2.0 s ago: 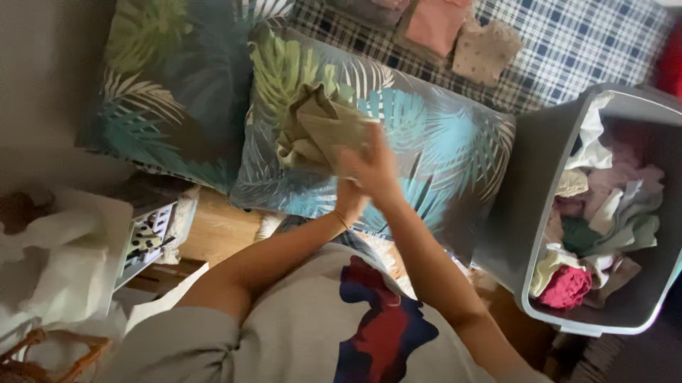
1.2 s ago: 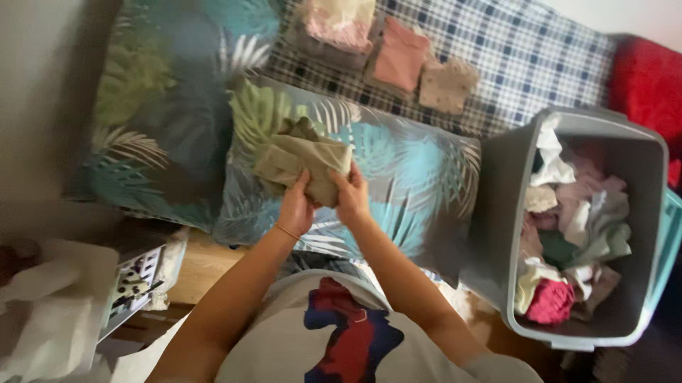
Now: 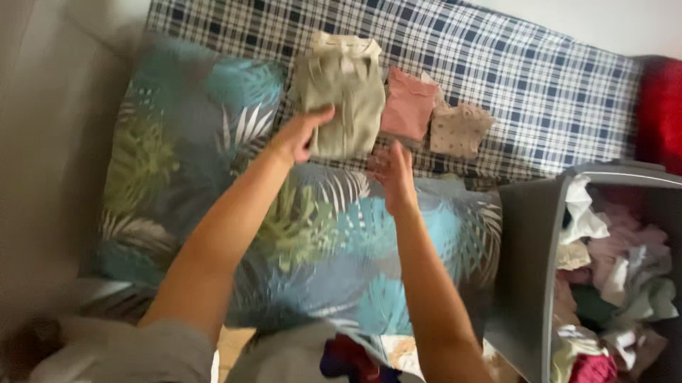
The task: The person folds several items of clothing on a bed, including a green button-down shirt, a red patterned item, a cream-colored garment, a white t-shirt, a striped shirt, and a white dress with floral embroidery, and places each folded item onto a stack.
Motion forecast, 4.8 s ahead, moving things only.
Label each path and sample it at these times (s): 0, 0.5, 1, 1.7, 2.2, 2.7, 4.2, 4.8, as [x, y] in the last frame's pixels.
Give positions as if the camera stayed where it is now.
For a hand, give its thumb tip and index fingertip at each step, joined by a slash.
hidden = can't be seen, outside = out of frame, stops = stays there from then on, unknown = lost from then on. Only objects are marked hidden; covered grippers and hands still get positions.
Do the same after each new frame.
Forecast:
green button-down shirt: [341, 104] [347, 36] [346, 44] [344, 54] [346, 58] [357, 43] [348, 48] [348, 48]
red patterned underwear: [593, 369] [593, 369] [593, 369] [593, 369] [593, 369] [593, 369] [593, 369] [530, 340]
left hand: [334, 110]/[341, 112] [334, 40]/[321, 27] [336, 49]/[332, 31] [354, 91]/[352, 71] [347, 59]/[324, 44] [338, 50]/[305, 57] [380, 180]/[391, 160] [381, 295]/[391, 271]
right hand: [399, 144]/[391, 140] [361, 66]/[379, 46] [349, 61]/[363, 43] [376, 156]/[385, 134] [425, 163]/[421, 157] [377, 57]/[388, 71] [384, 189]/[406, 169] [538, 345]/[561, 335]

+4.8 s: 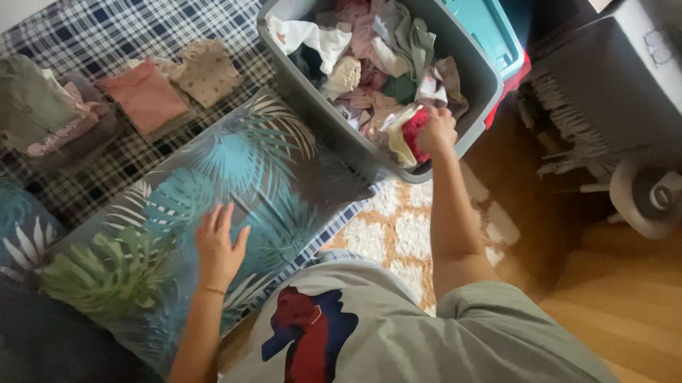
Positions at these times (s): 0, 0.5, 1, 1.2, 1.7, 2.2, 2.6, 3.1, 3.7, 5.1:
red patterned underwear: [417, 133] [457, 101] [455, 66] [417, 82] [177, 203] [122, 283] [51, 267] [114, 271] [138, 266] [154, 265]
left hand: [247, 228]/[230, 204] [357, 161]/[351, 136] [419, 110]/[423, 78] [377, 107]/[373, 91] [178, 205]/[154, 211] [98, 287]/[98, 276] [81, 285]/[81, 278] [185, 252]/[150, 236] [135, 255]/[113, 264] [230, 256]/[195, 254]
right hand: [418, 130]/[422, 105] [413, 126]/[422, 100] [422, 112]/[424, 99] [387, 104]/[391, 90] [215, 132]/[209, 120] [206, 195]/[200, 194] [204, 191]/[187, 194] [179, 226]/[160, 213] [181, 252]/[164, 251] [202, 257]/[191, 265]

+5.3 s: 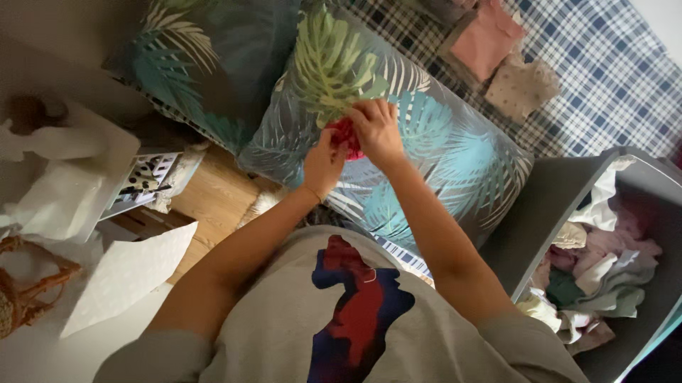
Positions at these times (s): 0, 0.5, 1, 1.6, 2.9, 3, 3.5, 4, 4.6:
red patterned underwear: [346, 138] [366, 121] [389, 109] [392, 41] [416, 46] stops
cream underwear: [539, 315] [539, 315] [539, 315] [539, 315] [557, 313] [558, 287] [581, 233] [596, 167] [403, 172]
left hand: [348, 149]/[339, 137] [336, 114]/[325, 100] [392, 88]/[384, 87] [398, 28]/[396, 32] [499, 243]/[531, 221] [548, 281]/[599, 250] [595, 238]/[648, 212] [558, 138]/[582, 114] [394, 117]/[390, 104]
right hand: [354, 132]/[347, 120] [369, 132]/[368, 114] [419, 100]/[402, 103] [435, 88]/[430, 95] [561, 317]/[576, 312] [569, 330]/[588, 316] [652, 249]/outside outside [457, 175]/[461, 161]

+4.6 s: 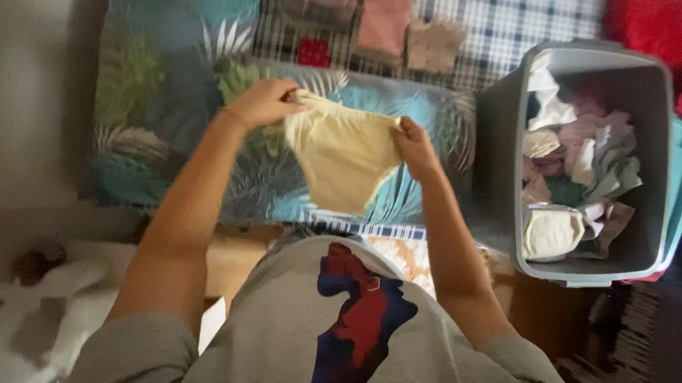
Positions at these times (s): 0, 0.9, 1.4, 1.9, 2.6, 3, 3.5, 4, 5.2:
cream underwear: [343, 151] [347, 138] [356, 147] [389, 152] [379, 153] [400, 96] [361, 123] [353, 158] [342, 66]
left hand: [310, 113]/[305, 105] [343, 142]/[336, 126] [331, 135]/[316, 131] [382, 141]/[382, 134] [376, 131]/[374, 134] [359, 110]/[354, 90] [321, 105]/[327, 96] [309, 131]/[307, 122] [325, 67]/[327, 66]
right hand: [391, 132]/[389, 120] [360, 151]/[358, 138] [339, 175]/[345, 140] [389, 155]/[384, 147] [398, 149]/[394, 143] [440, 92]/[437, 78] [414, 110]/[412, 103] [392, 151]/[402, 137] [376, 69]/[366, 67]

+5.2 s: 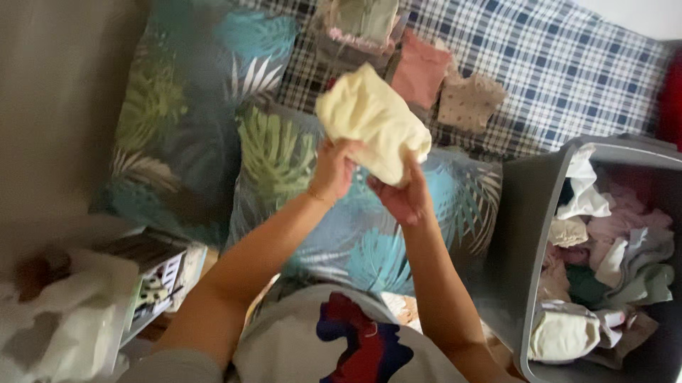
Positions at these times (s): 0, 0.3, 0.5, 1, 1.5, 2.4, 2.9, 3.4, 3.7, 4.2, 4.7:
cream underwear: [372, 122] [353, 79] [343, 89] [350, 102] [329, 57] [333, 79] stops
cream sleeveless top: [563, 335] [563, 335] [563, 335] [563, 335] [563, 335] [570, 301] [466, 226] [386, 173] [379, 198] [366, 188] [344, 147]
left hand: [351, 141]/[354, 139] [321, 59]/[319, 53] [311, 74]/[311, 73] [324, 77]/[322, 65] [373, 84]/[382, 68] [427, 259]/[438, 243] [472, 219]/[490, 202] [350, 134]/[348, 129] [390, 202]/[372, 164] [347, 146]/[352, 127] [307, 88]/[296, 79]
right hand: [405, 153]/[396, 143] [375, 92]/[377, 87] [365, 89]/[370, 85] [371, 100]/[386, 95] [387, 84]/[390, 76] [555, 301]/[559, 302] [523, 228]/[529, 226] [464, 174]/[467, 170] [407, 161]/[416, 150] [410, 165]/[411, 155] [427, 144]/[422, 128]

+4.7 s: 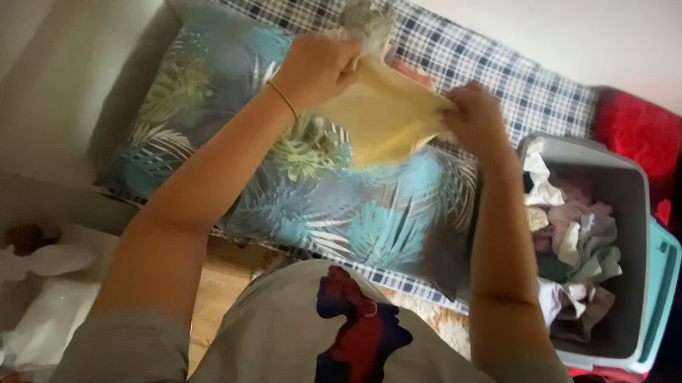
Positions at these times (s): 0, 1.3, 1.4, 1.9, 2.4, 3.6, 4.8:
cream sleeveless top: [382, 115] [326, 87] [337, 79] [429, 80] [408, 159] [386, 158] [395, 151]
left hand: [355, 68]/[347, 61] [378, 61]/[368, 51] [368, 53]/[359, 39] [321, 22]/[315, 23] [300, 163]/[299, 145] [356, 192]/[347, 185] [312, 161]/[324, 163]
right hand: [444, 118]/[439, 106] [363, 94]/[368, 87] [376, 100]/[383, 91] [514, 108]/[516, 100] [452, 239]/[447, 229] [422, 244]/[421, 226] [457, 219]/[452, 207]

